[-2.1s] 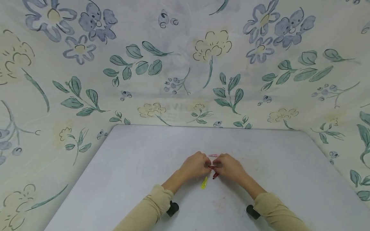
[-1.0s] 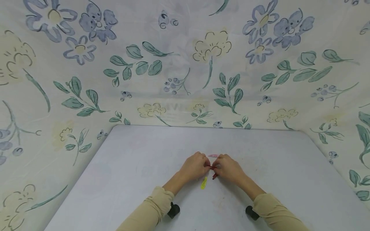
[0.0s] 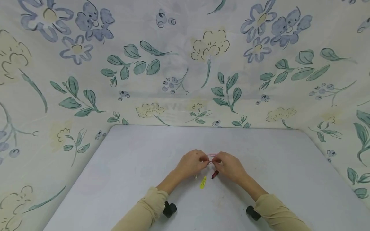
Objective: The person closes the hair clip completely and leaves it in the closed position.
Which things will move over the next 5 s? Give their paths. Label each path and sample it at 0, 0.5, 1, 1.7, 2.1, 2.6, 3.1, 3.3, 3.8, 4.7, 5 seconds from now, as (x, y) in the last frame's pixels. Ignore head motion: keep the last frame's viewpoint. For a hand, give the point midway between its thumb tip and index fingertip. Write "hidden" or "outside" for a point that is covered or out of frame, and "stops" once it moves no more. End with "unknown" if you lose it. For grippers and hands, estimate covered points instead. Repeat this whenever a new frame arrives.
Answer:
dark red snap hair clip: (210, 162) (207, 158) (203, 157) (200, 154) (201, 152) (201, 152) (201, 153) (201, 153) (200, 154) (200, 153) (200, 150)
left hand: (199, 161) (196, 159) (190, 157) (188, 154) (189, 153) (190, 152) (190, 153) (190, 154) (189, 153) (188, 153) (188, 150)
right hand: (204, 162) (201, 160) (195, 159) (193, 155) (194, 154) (195, 152) (194, 153) (193, 154) (193, 153) (192, 153) (192, 150)

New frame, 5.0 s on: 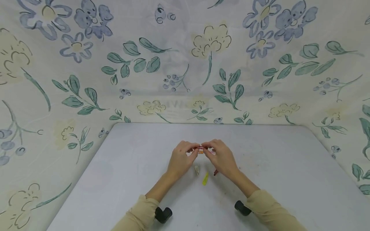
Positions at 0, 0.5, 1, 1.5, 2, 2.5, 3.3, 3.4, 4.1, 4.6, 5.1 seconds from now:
dark red snap hair clip: (202, 148) (201, 143) (200, 144) (198, 150) (198, 154) stops
left hand: (190, 147) (189, 143) (188, 144) (187, 149) (186, 154) (186, 155) (186, 156) (186, 156) (186, 155) (186, 155) (193, 157)
right hand: (193, 148) (194, 144) (193, 145) (191, 150) (192, 154) (192, 155) (192, 155) (192, 156) (193, 155) (197, 157) (206, 158)

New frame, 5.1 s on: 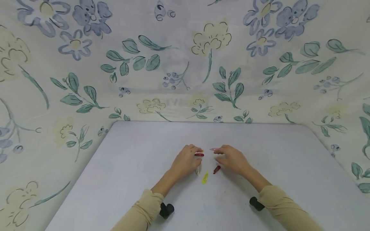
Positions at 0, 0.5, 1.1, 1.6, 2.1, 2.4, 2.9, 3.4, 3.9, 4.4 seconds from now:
dark red snap hair clip: (217, 169) (217, 169) (217, 169) (216, 170) (216, 170) (216, 169) (215, 168) (215, 160) (214, 153) (213, 149)
left hand: (192, 155) (203, 164) (204, 169) (203, 171) (203, 169) (203, 168) (203, 167) (202, 159) (201, 152) (201, 149)
right hand: (206, 157) (210, 164) (210, 167) (210, 169) (210, 169) (209, 170) (209, 168) (208, 161) (208, 153) (206, 150)

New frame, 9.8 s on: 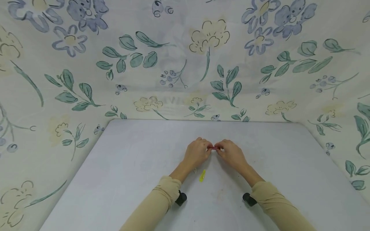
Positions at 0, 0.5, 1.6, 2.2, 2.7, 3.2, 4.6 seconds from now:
left hand: (201, 147) (201, 150) (201, 151) (199, 152) (195, 153) (191, 161) (190, 179)
right hand: (206, 149) (206, 151) (206, 152) (207, 153) (207, 154) (199, 162) (196, 176)

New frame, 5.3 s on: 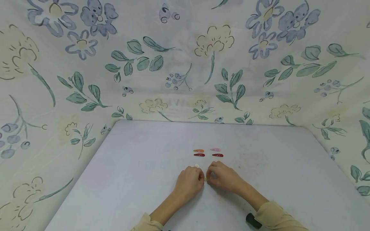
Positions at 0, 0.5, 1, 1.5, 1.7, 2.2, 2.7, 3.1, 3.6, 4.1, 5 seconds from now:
yellow snap hair clip: (205, 180) (206, 174) (207, 169) (207, 165) (207, 165) (207, 163) (206, 162) (207, 163) (206, 162) (204, 163) (204, 165)
left hand: (193, 178) (193, 172) (194, 168) (194, 165) (194, 164) (194, 163) (193, 162) (193, 163) (194, 163) (192, 163) (191, 164)
right hand: (199, 178) (199, 173) (200, 168) (200, 165) (200, 165) (201, 164) (200, 163) (200, 163) (200, 162) (197, 163) (195, 164)

